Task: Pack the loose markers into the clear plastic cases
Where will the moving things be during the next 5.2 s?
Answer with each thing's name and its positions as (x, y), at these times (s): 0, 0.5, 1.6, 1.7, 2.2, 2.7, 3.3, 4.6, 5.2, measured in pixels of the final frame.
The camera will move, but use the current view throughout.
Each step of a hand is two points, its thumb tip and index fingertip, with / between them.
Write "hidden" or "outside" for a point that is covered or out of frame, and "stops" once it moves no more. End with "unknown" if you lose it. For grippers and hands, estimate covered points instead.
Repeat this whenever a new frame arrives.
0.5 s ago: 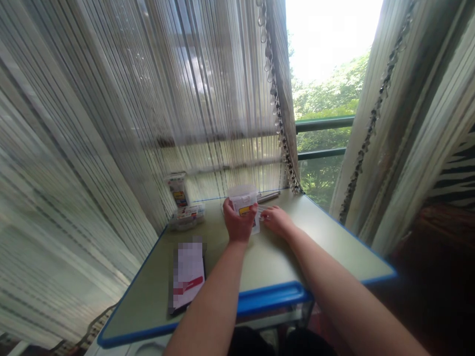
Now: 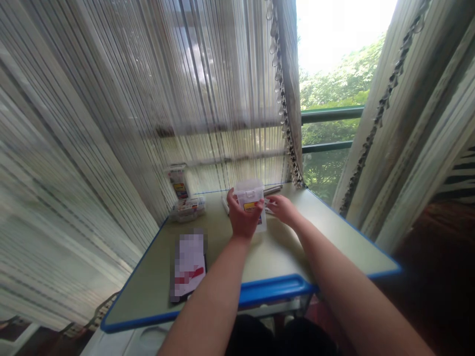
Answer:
clear plastic marker case: (252, 207) (260, 202) (265, 203) (264, 203) (266, 204) (267, 202) (267, 202) (265, 203) (279, 203)
white marker with red cap: (268, 204) (277, 172) (292, 171) (302, 168) (276, 176) (282, 178) (275, 193) (272, 192) hidden
left hand: (261, 200)/(237, 189) (269, 206)/(248, 190) (273, 209)/(252, 192) (273, 209)/(252, 192) (276, 210)/(254, 192) (277, 210)/(255, 192) (280, 211)/(256, 192) (276, 208)/(253, 191) (271, 206)/(266, 198)
right hand: (267, 205)/(264, 201) (288, 178)/(292, 179) (286, 182)/(287, 178) (291, 178)/(293, 174) (272, 189)/(271, 188) (273, 187)/(269, 187) (278, 186)/(274, 186) (275, 187)/(271, 185) (281, 186)/(280, 183)

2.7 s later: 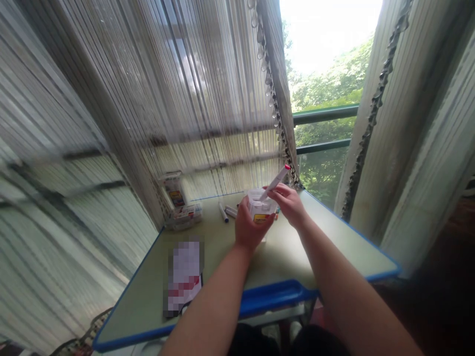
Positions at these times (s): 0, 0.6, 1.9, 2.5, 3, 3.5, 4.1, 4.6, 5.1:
clear plastic marker case: (262, 207) (262, 206) (258, 209) (266, 211) (257, 204) (267, 199) (242, 207) (251, 210) (261, 211)
white marker with red cap: (275, 182) (269, 197) (267, 196) hidden hidden hidden hidden hidden hidden
white marker with dark pointed tip: (223, 213) (223, 213) (223, 213) (223, 213) (223, 213) (225, 205) (227, 194) (231, 195) (247, 198)
left hand: (273, 214)/(250, 197) (275, 215)/(251, 197) (271, 212)/(248, 196) (267, 210)/(262, 202) (226, 220)/(229, 221) (225, 218)/(230, 214) (240, 198)/(244, 198) (252, 202)/(250, 201) (259, 211)/(259, 205)
right hand: (267, 192)/(263, 192) (272, 190)/(269, 191) (269, 191)/(266, 189) (275, 190)/(275, 186) (263, 207)/(262, 199) (264, 206)/(279, 187) (248, 221)/(260, 188) (255, 212)/(263, 192) (261, 211)/(277, 178)

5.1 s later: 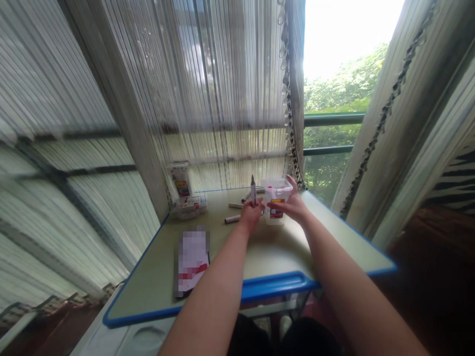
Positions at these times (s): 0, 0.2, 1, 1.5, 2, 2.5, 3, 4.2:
clear plastic marker case: (277, 201) (276, 200) (275, 200) (274, 190) stops
white marker with dark pointed tip: (253, 192) (255, 192) (252, 189) (248, 189) (242, 187) (252, 189) (262, 192) (280, 197)
left hand: (265, 205)/(265, 200) (263, 209)/(264, 203) (253, 196)/(255, 200) (247, 197)/(252, 199) (245, 198)/(244, 196) (257, 197)/(258, 194) (268, 208)/(269, 206) (281, 209)/(273, 203)
right hand: (269, 205)/(284, 175) (269, 205)/(283, 175) (277, 191)/(286, 179) (294, 184)/(297, 174) (260, 210)/(252, 204) (268, 202)/(263, 193) (275, 195)/(269, 189) (288, 180)/(288, 183)

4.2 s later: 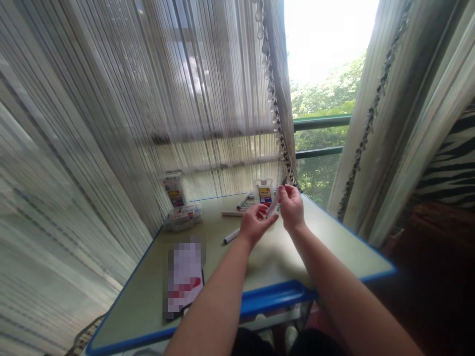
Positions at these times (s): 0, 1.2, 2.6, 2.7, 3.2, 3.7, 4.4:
white marker with dark pointed tip: (274, 203) (272, 202) (283, 207) (286, 213) (278, 217) (279, 215) (297, 192)
left hand: (276, 215)/(268, 209) (272, 214)/(271, 210) (261, 209)/(260, 203) (263, 212)/(259, 201) (265, 210)/(260, 207) (265, 216)/(255, 206) (266, 219)/(257, 203)
right hand: (281, 186)/(282, 189) (274, 187)/(279, 186) (284, 190)/(280, 192) (285, 193)/(281, 197) (267, 201)/(272, 204) (272, 202)/(277, 202) (312, 176)/(299, 187)

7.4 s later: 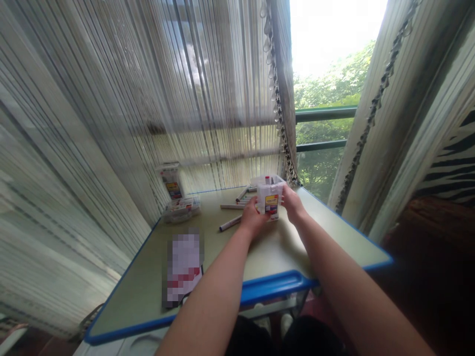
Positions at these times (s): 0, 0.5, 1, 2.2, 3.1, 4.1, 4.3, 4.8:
white marker with blue cap: (230, 223) (230, 223) (235, 220) (229, 189) (243, 191) (262, 190) (265, 189) (270, 190)
left hand: (271, 214)/(263, 199) (262, 209)/(257, 196) (240, 213)/(238, 207) (229, 198)/(230, 195) (242, 187)/(243, 186) (246, 195)/(244, 184) (249, 200)/(250, 192) (254, 200)/(253, 196)

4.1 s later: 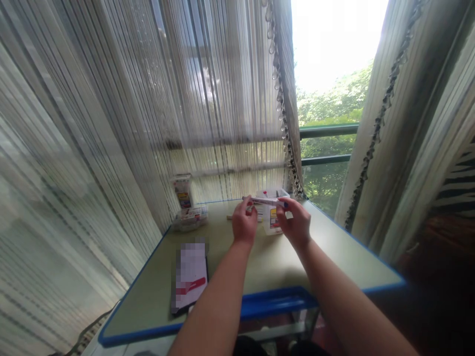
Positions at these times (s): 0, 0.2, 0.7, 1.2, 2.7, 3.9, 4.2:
white marker with blue cap: (267, 202) (271, 201) (276, 202) (252, 193) (283, 200) stops
left hand: (253, 206)/(251, 196) (256, 211)/(256, 204) (260, 211)/(259, 207) (259, 206)/(256, 206) (267, 212)/(268, 204) (269, 212)/(268, 211) (269, 212)/(270, 216)
right hand: (279, 207)/(277, 200) (283, 204)/(283, 197) (288, 200)/(289, 191) (274, 211)/(269, 210) (300, 196)/(300, 186) (302, 194)/(300, 186) (305, 194)/(300, 189)

